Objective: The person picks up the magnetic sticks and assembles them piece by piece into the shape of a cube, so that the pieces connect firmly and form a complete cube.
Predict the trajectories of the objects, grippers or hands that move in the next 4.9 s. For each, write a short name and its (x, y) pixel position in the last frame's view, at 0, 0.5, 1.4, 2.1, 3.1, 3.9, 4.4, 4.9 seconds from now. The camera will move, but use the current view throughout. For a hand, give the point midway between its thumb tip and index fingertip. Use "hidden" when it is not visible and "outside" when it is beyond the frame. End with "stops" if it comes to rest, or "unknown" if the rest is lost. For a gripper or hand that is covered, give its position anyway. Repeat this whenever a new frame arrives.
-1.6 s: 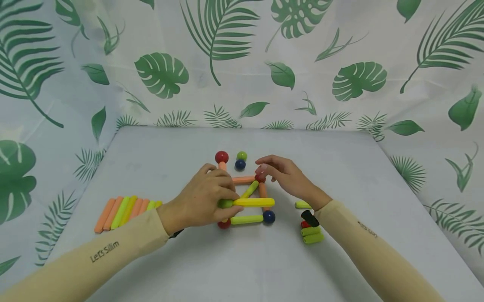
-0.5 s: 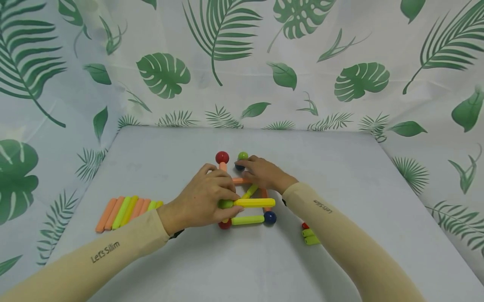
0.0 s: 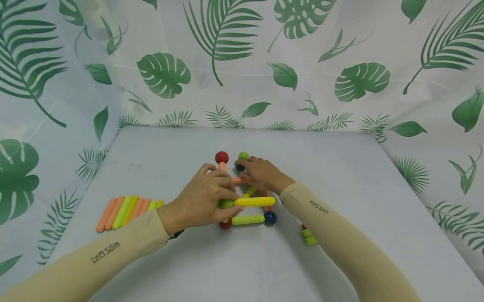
partly built magnetic cube: (240, 191) (241, 191) (242, 190) (242, 191) (244, 182) stops
long yellow magnetic stick: (254, 201) (253, 201) (253, 200) (255, 200) (251, 187) (251, 180) stops
dark blue magnetic ball: (240, 167) (254, 163) (280, 198) (282, 200) (279, 186) (277, 181) stops
long yellow magnetic stick: (159, 206) (159, 206) (159, 206) (159, 206) (159, 206) (159, 206) (161, 221) (192, 225)
left hand: (248, 206) (247, 205) (247, 203) (245, 206) (246, 190) (245, 182) stops
right hand: (246, 170) (259, 165) (288, 194) (284, 202) (251, 256) (177, 249) (169, 245) (204, 246)

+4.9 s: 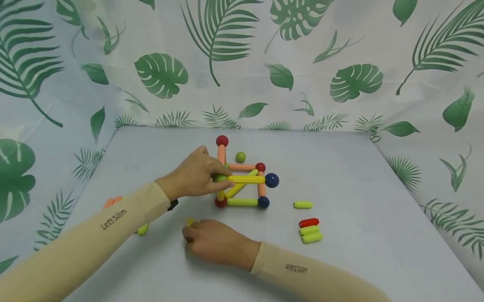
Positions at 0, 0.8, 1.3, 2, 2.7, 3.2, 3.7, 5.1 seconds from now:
long yellow magnetic stick: (190, 224) (255, 237) (269, 196) stops
short red magnetic stick: (309, 222) (309, 222) (309, 222) (309, 222) (309, 222) (309, 222) (306, 223) (263, 229)
right hand: (202, 245) (258, 239) (278, 191) (271, 200) (319, 217) (319, 219) (309, 222) (265, 224)

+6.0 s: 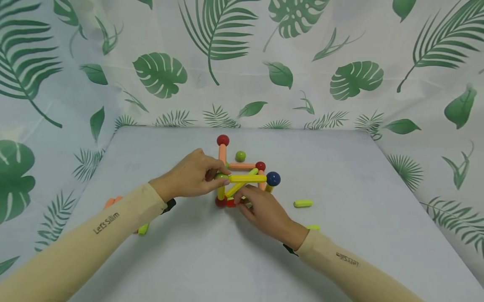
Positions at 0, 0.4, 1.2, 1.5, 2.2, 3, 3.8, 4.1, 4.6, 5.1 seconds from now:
long lime green magnetic stick: (143, 228) (143, 228) (143, 228) (143, 228) (143, 228) (155, 222) (190, 250) (220, 229) (249, 213) (254, 191)
right hand: (245, 205) (241, 201) (245, 199) (240, 215) (184, 239) (167, 231) (202, 250) (232, 231) (256, 221) (258, 206)

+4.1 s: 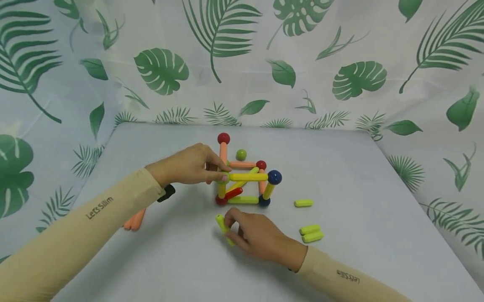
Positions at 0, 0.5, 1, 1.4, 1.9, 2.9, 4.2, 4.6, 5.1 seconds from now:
long lime green magnetic stick: (225, 230) (253, 213) (259, 191) (255, 187) (256, 187) (256, 192) (257, 187) stops
right hand: (233, 230) (257, 220) (260, 205) (255, 203) (256, 202) (260, 191) (271, 191) (280, 183) (277, 177)

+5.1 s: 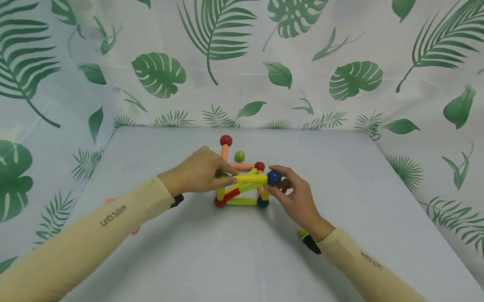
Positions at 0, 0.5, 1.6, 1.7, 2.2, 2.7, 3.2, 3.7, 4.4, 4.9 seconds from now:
partly built magnetic cube: (242, 178) (240, 178) (241, 189) (242, 190) (245, 184) (246, 182) (245, 182) (248, 184) (246, 180) (244, 179)
long yellow magnetic stick: (249, 179) (248, 176) (235, 191) (233, 191) (232, 179) (233, 177) (232, 177) (230, 172) (227, 165) (225, 163)
dark blue magnetic ball: (274, 178) (273, 174) (256, 210) (251, 212) (241, 202) (242, 200) (242, 200) (242, 201) (230, 190) (226, 186)
long yellow magnetic stick: (266, 194) (268, 187) (251, 222) (246, 224) (237, 216) (237, 214) (236, 213) (237, 213) (227, 204) (221, 199)
short red magnetic stick: (231, 195) (231, 195) (225, 198) (225, 196) (226, 186) (227, 183) (226, 182) hidden hidden hidden
long lime green magnetic stick: (253, 185) (251, 185) (240, 201) (237, 202) hidden hidden hidden hidden hidden hidden
left hand: (245, 179) (243, 178) (226, 176) (226, 174) (232, 160) (233, 158) (235, 156) (252, 192) (242, 191) (236, 186)
right hand: (274, 178) (271, 182) (257, 223) (253, 225) (245, 214) (243, 201) (245, 205) (285, 209) (282, 215) (254, 247)

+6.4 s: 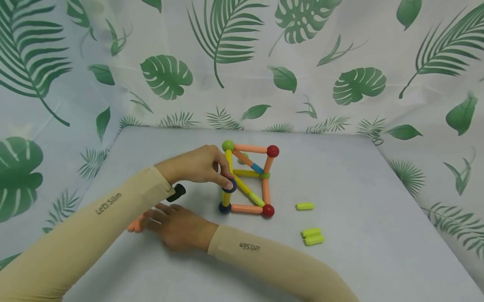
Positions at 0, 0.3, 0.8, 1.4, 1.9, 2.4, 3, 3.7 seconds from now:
long peach magnetic stick: (141, 224) (144, 222) (166, 238) (239, 243) (260, 194) (256, 188) stops
left hand: (239, 185) (237, 185) (236, 185) (240, 185) (243, 186) (243, 186) (250, 191) (247, 190)
right hand: (162, 226) (158, 226) (178, 238) (246, 245) (265, 196) (261, 190) (258, 188) (291, 150)

